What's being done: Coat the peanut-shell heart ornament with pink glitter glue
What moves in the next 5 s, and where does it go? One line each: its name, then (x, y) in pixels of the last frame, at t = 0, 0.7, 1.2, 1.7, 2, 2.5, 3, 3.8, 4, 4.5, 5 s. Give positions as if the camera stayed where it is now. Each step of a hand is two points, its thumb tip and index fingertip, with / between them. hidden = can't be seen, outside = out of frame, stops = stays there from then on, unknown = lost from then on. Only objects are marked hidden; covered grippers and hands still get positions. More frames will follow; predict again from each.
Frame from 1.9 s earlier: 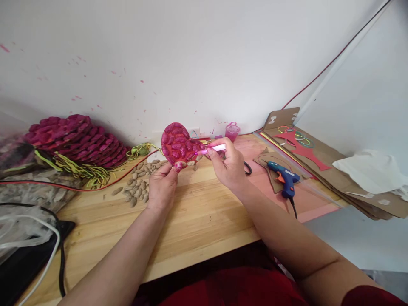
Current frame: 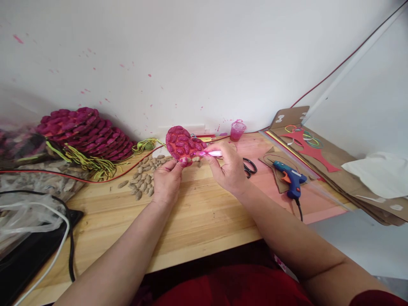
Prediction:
left hand: (189, 157)/(189, 160) (190, 159)/(189, 158) (188, 157)/(187, 160) (188, 157)/(187, 163) (187, 158)/(186, 163) (188, 158)/(185, 162) (188, 157)/(184, 164) stops
right hand: (205, 154)/(204, 155) (210, 149)/(211, 149) (205, 156)/(204, 157) (203, 160)/(201, 161) (203, 159)/(202, 161) (203, 159)/(202, 161) (205, 158)/(204, 159) (209, 156)/(208, 156) stops

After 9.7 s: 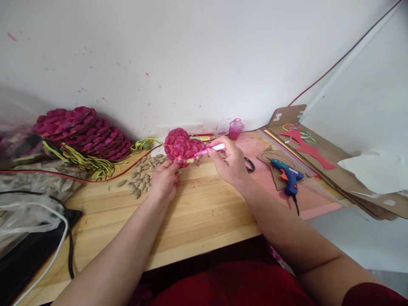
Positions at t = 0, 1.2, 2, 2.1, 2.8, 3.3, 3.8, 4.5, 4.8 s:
white and pink glue brush pen: (212, 149) (213, 148) (212, 149) (212, 150) (214, 148) (212, 149) (252, 108) (241, 120) (242, 120)
right hand: (209, 148)/(209, 149) (210, 147)/(211, 147) (209, 149)/(209, 149) (209, 149)/(209, 150) (211, 147)/(211, 148) (210, 149)/(210, 150) (251, 103)/(249, 106) (237, 119)/(239, 122) (240, 116)/(241, 120)

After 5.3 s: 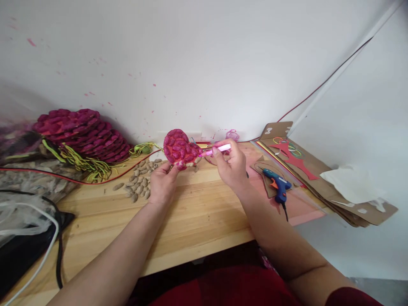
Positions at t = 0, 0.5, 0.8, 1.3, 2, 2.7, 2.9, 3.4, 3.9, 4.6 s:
white and pink glue brush pen: (217, 150) (212, 159) (210, 161) (208, 162) (209, 161) (209, 162) (207, 163) (215, 157) (219, 156) (219, 154)
left hand: (185, 161)/(183, 162) (185, 162)/(185, 162) (188, 163)/(186, 161) (185, 162)/(184, 162) (185, 161)/(183, 164) (183, 161)/(179, 168) (183, 161)/(178, 169) (177, 165)/(176, 166) (179, 166)/(178, 165) (180, 164)/(177, 167)
right hand: (214, 150)/(215, 150) (208, 160)/(209, 160) (206, 161)/(206, 162) (206, 162)/(205, 163) (207, 162)/(206, 163) (206, 163)/(205, 163) (205, 163)/(204, 164) (212, 158)/(212, 157) (215, 156)/(216, 154) (215, 155)/(217, 153)

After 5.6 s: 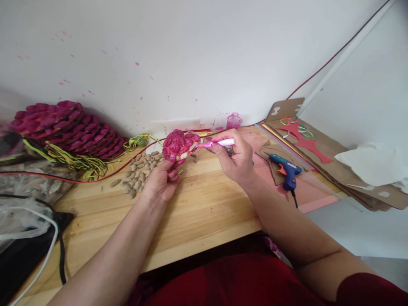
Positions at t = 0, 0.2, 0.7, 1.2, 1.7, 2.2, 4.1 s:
white and pink glue brush pen: (217, 144) (214, 146) (207, 153) (213, 148) (218, 143) (220, 139) (238, 126)
right hand: (213, 145)/(214, 143) (212, 147)/(212, 147) (203, 155)/(201, 155) (208, 149)/(208, 150) (215, 144)/(214, 141) (217, 141)/(217, 139) (244, 117)/(238, 124)

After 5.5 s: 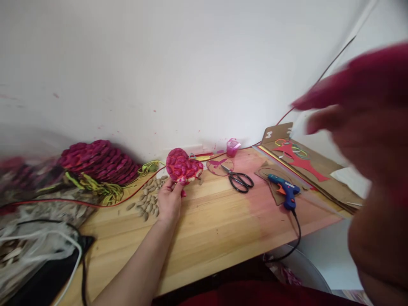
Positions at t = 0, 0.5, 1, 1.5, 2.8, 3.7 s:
white and pink glue brush pen: (236, 146) (236, 146) (236, 146) (234, 142) (215, 166) (214, 169)

